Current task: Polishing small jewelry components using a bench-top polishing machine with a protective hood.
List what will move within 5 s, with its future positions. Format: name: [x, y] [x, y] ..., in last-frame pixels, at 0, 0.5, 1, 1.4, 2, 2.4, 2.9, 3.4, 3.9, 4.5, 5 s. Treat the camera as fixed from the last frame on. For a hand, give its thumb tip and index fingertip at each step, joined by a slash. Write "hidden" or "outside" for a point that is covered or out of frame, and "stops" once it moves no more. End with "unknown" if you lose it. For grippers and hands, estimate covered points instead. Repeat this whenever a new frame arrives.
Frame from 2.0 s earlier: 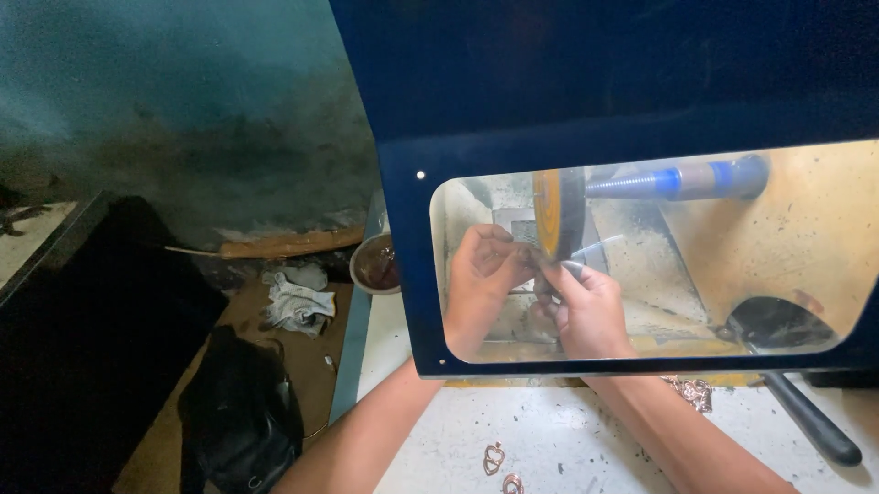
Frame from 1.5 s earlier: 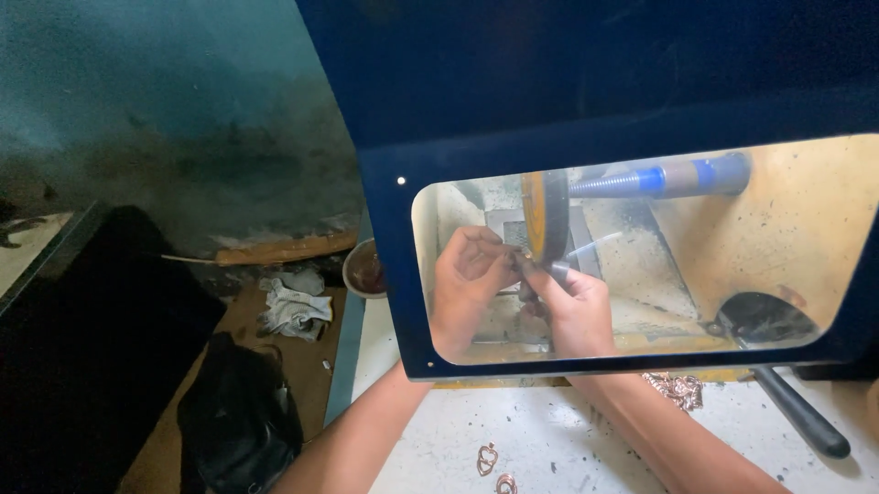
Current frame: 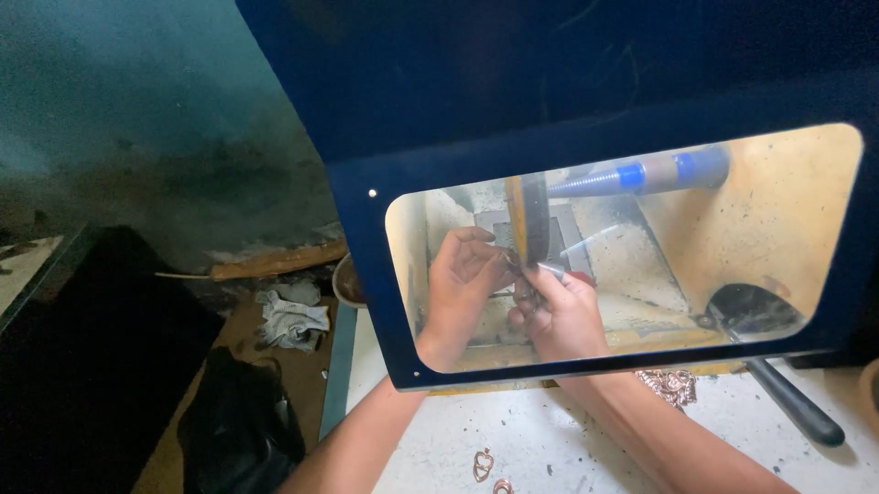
small rose-gold heart-shaped jewelry piece: [515, 261] [518, 264] [512, 259] [508, 260] [514, 269] [521, 277] [522, 272] [511, 262] [513, 262] [515, 280] [514, 276]
left hand: [505, 258]/[494, 237] [513, 259]/[496, 241] [506, 252]/[490, 240] [502, 255]/[484, 242] [499, 260]/[481, 240] [504, 273]/[497, 253] [511, 269]/[504, 258] [507, 259]/[500, 250] [509, 264]/[498, 249] [513, 282]/[512, 273] [519, 278]/[512, 273]
right hand: [522, 261]/[514, 282] [521, 268]/[519, 290] [516, 264]/[510, 278] [509, 268]/[502, 283] [509, 278]/[498, 304] [519, 292]/[506, 311] [517, 283]/[512, 316] [510, 270]/[503, 298] [506, 274]/[506, 306] [514, 288]/[517, 314] [514, 286]/[518, 307]

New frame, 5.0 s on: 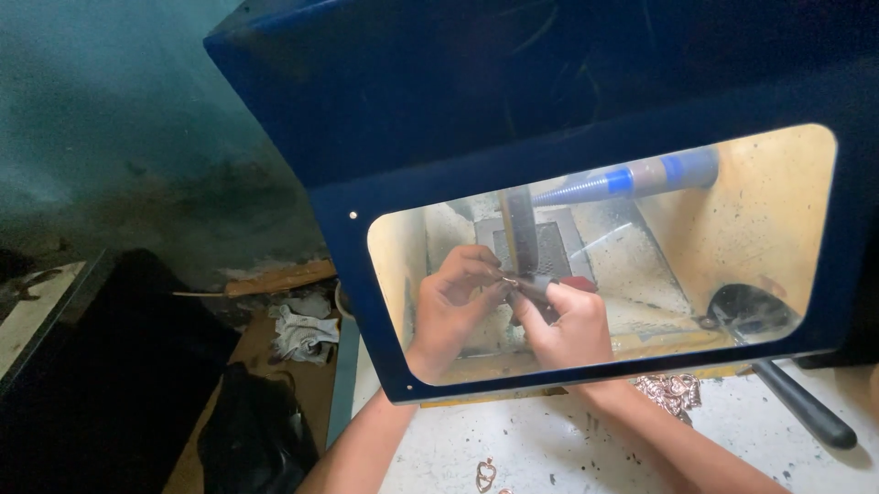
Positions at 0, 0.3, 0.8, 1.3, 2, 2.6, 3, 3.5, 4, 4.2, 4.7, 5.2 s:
left hand: [512, 283]/[505, 278] [515, 284]/[503, 276] [516, 281]/[519, 279] [511, 284]/[523, 286] [513, 279]/[508, 269] [510, 282]/[512, 273] [506, 277]/[510, 270] [512, 271]/[515, 258] [511, 272]/[514, 257] [513, 274]/[516, 261] [516, 280]/[518, 269] [510, 271]/[514, 263]
right hand: [509, 292]/[514, 312] [508, 288]/[507, 304] [515, 276]/[513, 290] [517, 280]/[517, 280] [519, 280]/[546, 244] [502, 290]/[505, 281] [500, 290]/[500, 293] [512, 273]/[515, 293] stops

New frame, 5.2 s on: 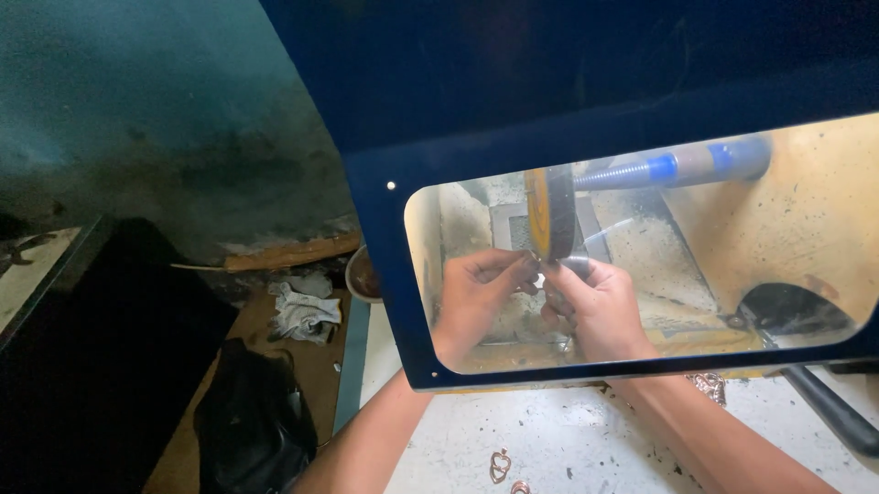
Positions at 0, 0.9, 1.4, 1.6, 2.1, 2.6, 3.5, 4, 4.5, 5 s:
left hand: [535, 260]/[539, 252] [542, 284]/[537, 263] [537, 278]/[542, 271] [531, 267]/[532, 261] [536, 272]/[534, 267] [529, 270]/[531, 272] [531, 261]/[527, 249] [540, 268]/[517, 248] [534, 263]/[512, 248] [538, 271]/[521, 254]
right hand: [533, 260]/[534, 286] [541, 283]/[534, 303] [541, 286]/[534, 303] [525, 288]/[523, 301] [540, 288]/[562, 304] [531, 286]/[561, 306] [533, 272]/[533, 298] [541, 267]/[540, 297] [532, 268]/[545, 300] [536, 271]/[556, 313]

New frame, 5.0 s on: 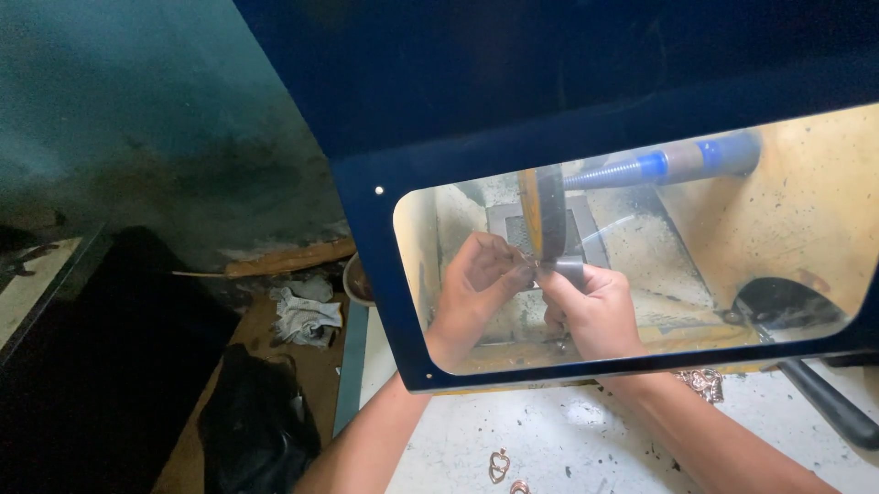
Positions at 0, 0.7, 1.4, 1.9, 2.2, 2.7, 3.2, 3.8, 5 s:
left hand: [532, 269]/[515, 253] [528, 259]/[511, 246] [531, 273]/[518, 265] [528, 268]/[525, 267] [534, 266]/[529, 257] [529, 260]/[524, 249] [539, 280]/[525, 265] [543, 284]/[528, 267] [532, 259]/[525, 247]
right hand: [530, 269]/[551, 311] [525, 251]/[550, 292] [533, 273]/[552, 323] [534, 275]/[550, 321] [539, 258]/[561, 302] [533, 252]/[560, 291] [542, 270]/[559, 323] [541, 276]/[544, 320] [538, 252]/[562, 290]

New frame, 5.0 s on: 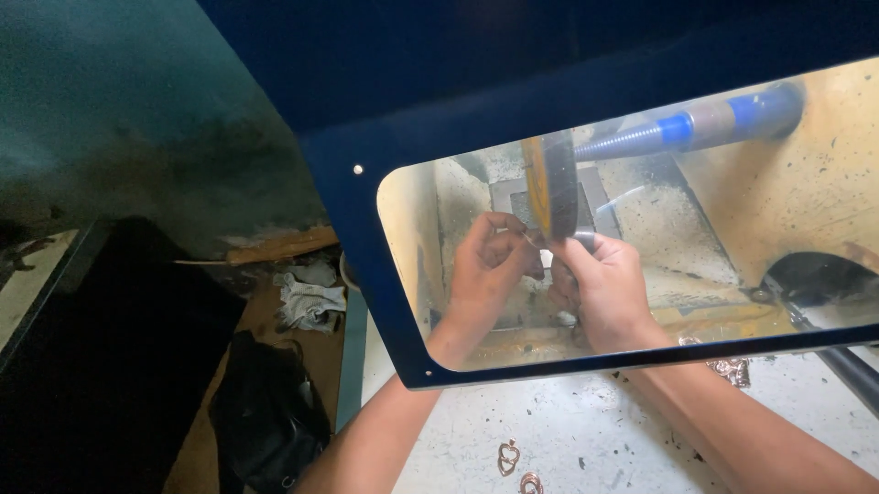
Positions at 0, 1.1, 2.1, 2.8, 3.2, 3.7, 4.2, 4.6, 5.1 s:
small rose-gold heart-shaped jewelry piece: [537, 240] [552, 263] [554, 257] [551, 266] [553, 251] [552, 261] [547, 270] [545, 259] [546, 253]
left hand: [538, 241]/[530, 228] [556, 277]/[538, 255] [551, 271]/[533, 254] [544, 268]/[548, 261] [539, 260]/[544, 250] [547, 253]/[546, 241] [547, 262]/[548, 253] [533, 250]/[545, 247] [533, 239]/[541, 233]
right hand: [544, 234]/[571, 275] [557, 268]/[546, 293] [555, 263]/[555, 299] [551, 274]/[570, 300] [535, 256]/[547, 246] [545, 254]/[547, 252] [554, 272]/[582, 208] [555, 261]/[587, 199] [550, 243]/[585, 196]

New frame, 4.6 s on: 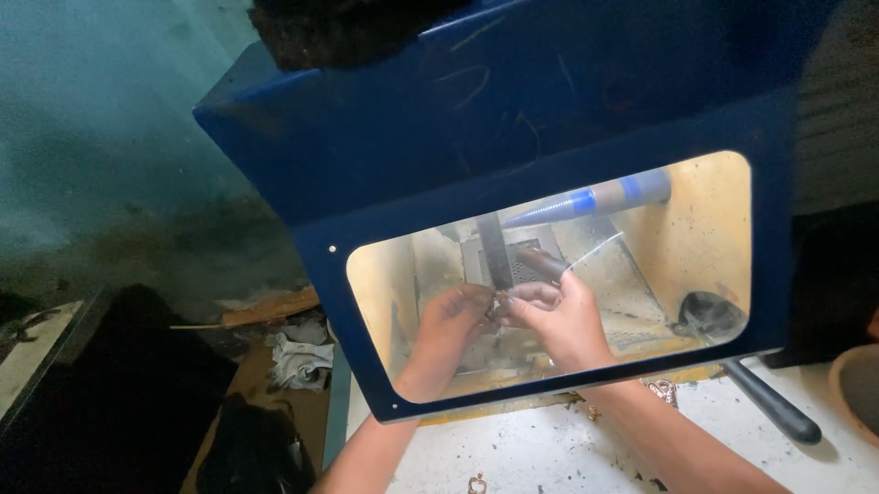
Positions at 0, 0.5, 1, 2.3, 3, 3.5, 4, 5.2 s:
small rose-gold heart-shaped jewelry piece: [499, 305] [499, 300] [497, 299] [494, 296] [500, 292] [495, 294] [489, 288] hidden
left hand: [489, 297]/[500, 295] [488, 288]/[495, 283] [491, 304]/[488, 288] [489, 298]/[484, 288] [494, 291]/[491, 284] [492, 290]/[489, 281] [481, 293]/[478, 285] [487, 311]/[504, 301]
right hand: [504, 305]/[530, 254] [499, 291]/[529, 250] [486, 298]/[526, 253] [495, 297]/[516, 270] [503, 285]/[503, 321] [498, 281]/[505, 317] [504, 291]/[522, 321] [529, 289]/[553, 306]

